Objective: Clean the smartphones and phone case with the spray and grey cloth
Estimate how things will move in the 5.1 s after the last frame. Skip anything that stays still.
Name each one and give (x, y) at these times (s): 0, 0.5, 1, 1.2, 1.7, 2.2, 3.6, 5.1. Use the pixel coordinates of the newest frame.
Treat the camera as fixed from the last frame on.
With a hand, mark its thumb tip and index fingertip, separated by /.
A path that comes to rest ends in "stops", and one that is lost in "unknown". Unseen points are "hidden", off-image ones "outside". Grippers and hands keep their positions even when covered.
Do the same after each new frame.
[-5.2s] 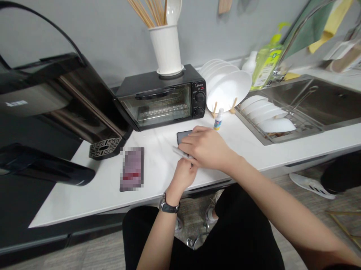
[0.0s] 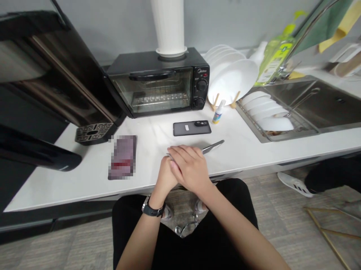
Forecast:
black smartphone with silver edge: (199, 151) (196, 149) (197, 151) (198, 152) (196, 150) (196, 149) hidden (197, 136)
grey cloth: (171, 157) (171, 159) (168, 161) (199, 144) (205, 141) (188, 152) (168, 158) (176, 141)
right hand: (174, 159)/(170, 149) (175, 157)/(172, 150) (169, 159)/(167, 150) (199, 140)/(198, 142) (203, 140)/(199, 142) (192, 148)/(188, 147) (172, 159)/(169, 150) (176, 140)/(180, 138)

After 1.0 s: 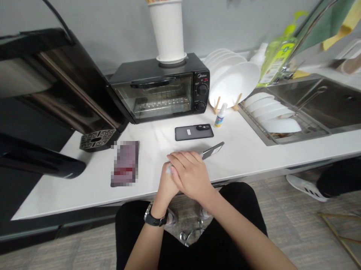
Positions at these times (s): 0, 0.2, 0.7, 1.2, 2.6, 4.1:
black smartphone with silver edge: (199, 158) (200, 158) (198, 157) (198, 156) hidden (198, 142)
grey cloth: (170, 169) (201, 150) (207, 147) (189, 159) (169, 166) (177, 149)
right hand: (171, 167)/(168, 157) (201, 147)/(200, 148) (205, 146)/(201, 148) (194, 155)/(190, 154) (174, 167)/(170, 158) (177, 148)/(181, 146)

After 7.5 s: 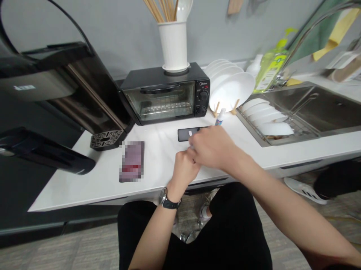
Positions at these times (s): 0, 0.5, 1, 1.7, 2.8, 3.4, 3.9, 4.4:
black smartphone with silver edge: (202, 152) (202, 155) (201, 157) (202, 157) (196, 160) stops
grey cloth: (193, 147) (201, 139) (195, 155) (226, 143) (205, 160) (209, 154) (216, 162) (204, 165)
right hand: (188, 147)/(195, 149) (183, 153)/(185, 156) (188, 153)/(191, 151) (227, 149)/(220, 139) (206, 174)/(204, 153) (201, 171)/(207, 149) (197, 179)/(203, 152) (199, 184)/(203, 156)

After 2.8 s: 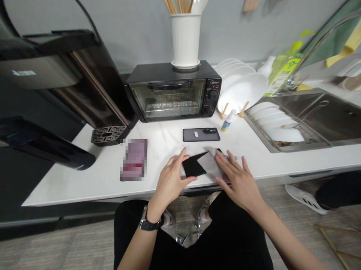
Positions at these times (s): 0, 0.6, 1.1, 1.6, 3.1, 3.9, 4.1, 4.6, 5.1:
black smartphone with silver edge: (202, 163) (203, 162) (203, 163) (204, 162) (208, 163) (206, 164) (209, 164) stops
grey cloth: (212, 163) (216, 157) (223, 166) (210, 168) (194, 170) (203, 158) (193, 167) stops
right hand: (211, 178)/(211, 156) (206, 175)/(214, 152) (202, 183)/(209, 155) (204, 188)/(209, 159) (191, 199)/(193, 168) (190, 183)/(199, 156) (185, 200)/(189, 169) (183, 200)/(187, 169) (178, 199)/(184, 168)

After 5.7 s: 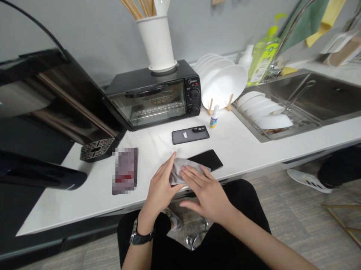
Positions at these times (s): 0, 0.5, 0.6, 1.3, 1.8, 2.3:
grey cloth: (184, 170) (184, 170) (198, 167) (198, 160) (197, 161) (203, 159)
right hand: (180, 204)/(182, 172) (179, 202)/(181, 172) (197, 187)/(197, 163) (185, 185)/(194, 156) (186, 183)/(194, 157) (187, 182)/(197, 156)

